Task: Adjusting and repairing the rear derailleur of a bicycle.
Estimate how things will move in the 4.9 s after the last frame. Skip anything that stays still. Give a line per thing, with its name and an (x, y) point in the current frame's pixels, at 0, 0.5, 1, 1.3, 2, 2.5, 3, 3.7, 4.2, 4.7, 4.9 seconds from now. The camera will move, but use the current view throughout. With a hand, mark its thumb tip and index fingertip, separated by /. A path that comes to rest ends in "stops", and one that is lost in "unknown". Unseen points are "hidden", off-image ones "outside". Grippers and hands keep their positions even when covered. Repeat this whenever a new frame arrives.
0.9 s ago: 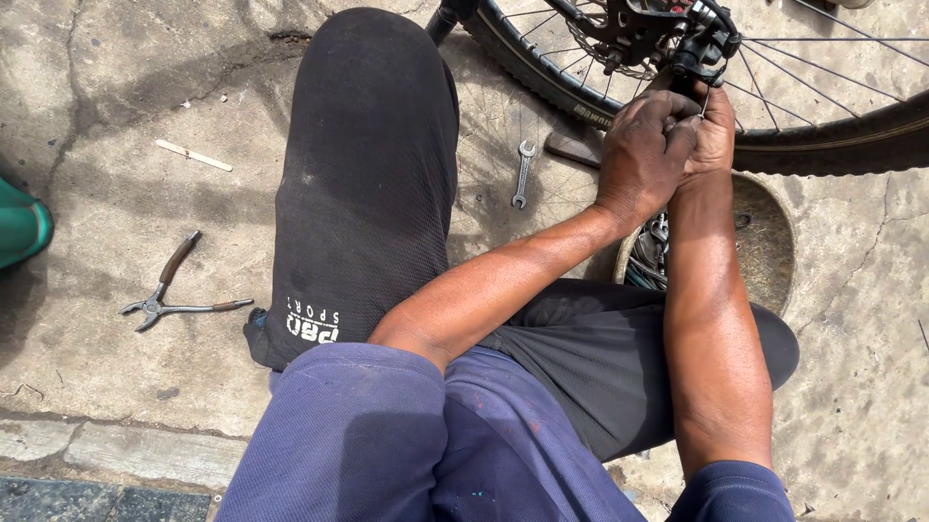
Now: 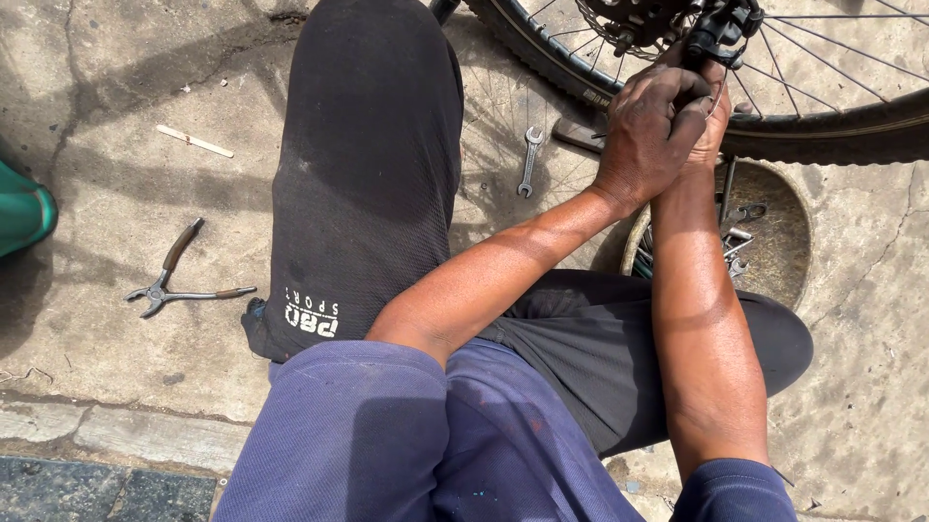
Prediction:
black disc brake caliper: (720, 35) (725, 33) (728, 41) (712, 59) (667, 85) (689, 81) (699, 56) (726, 49) (737, 38) (743, 35) (750, 35)
left hand: (700, 106)/(695, 94) (690, 103)/(680, 91) (707, 118)/(705, 102) (706, 131)/(702, 121) (667, 119)/(664, 115) (657, 106)/(654, 101) (657, 78)/(653, 77) (680, 67)/(671, 68) (688, 57)/(671, 60) (692, 57)/(688, 66) (695, 51)/(699, 52)
right hand: (710, 62)/(692, 63) (715, 92)/(696, 87) (631, 110)/(613, 112) (612, 128)/(596, 130) (657, 101)/(648, 98) (682, 99)/(669, 102) (707, 69)/(687, 64) (730, 70)/(712, 60) (736, 62)/(716, 52) (744, 63)/(721, 56) (751, 56)/(734, 63)

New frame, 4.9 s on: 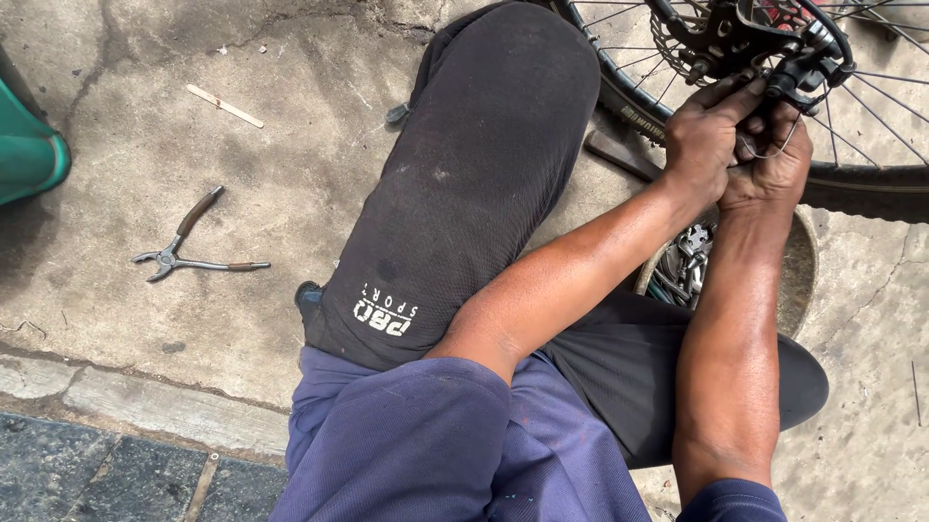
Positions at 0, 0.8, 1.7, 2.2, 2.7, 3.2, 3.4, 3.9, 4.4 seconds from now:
left hand: (750, 83)/(753, 84) (756, 83)/(759, 78) (743, 92)/(748, 78) (747, 96)/(753, 84) (740, 90)/(743, 82) (740, 91)/(745, 77) (742, 91)/(747, 75) (736, 86)/(743, 66) (733, 81)/(742, 65)
right hand: (794, 97)/(774, 100) (783, 98)/(786, 88) (783, 97)/(773, 90) (789, 99)/(785, 87) (781, 99)/(780, 86) (785, 98)/(781, 85) (791, 97)/(788, 82) (781, 92)/(778, 89) (776, 89)/(779, 86)

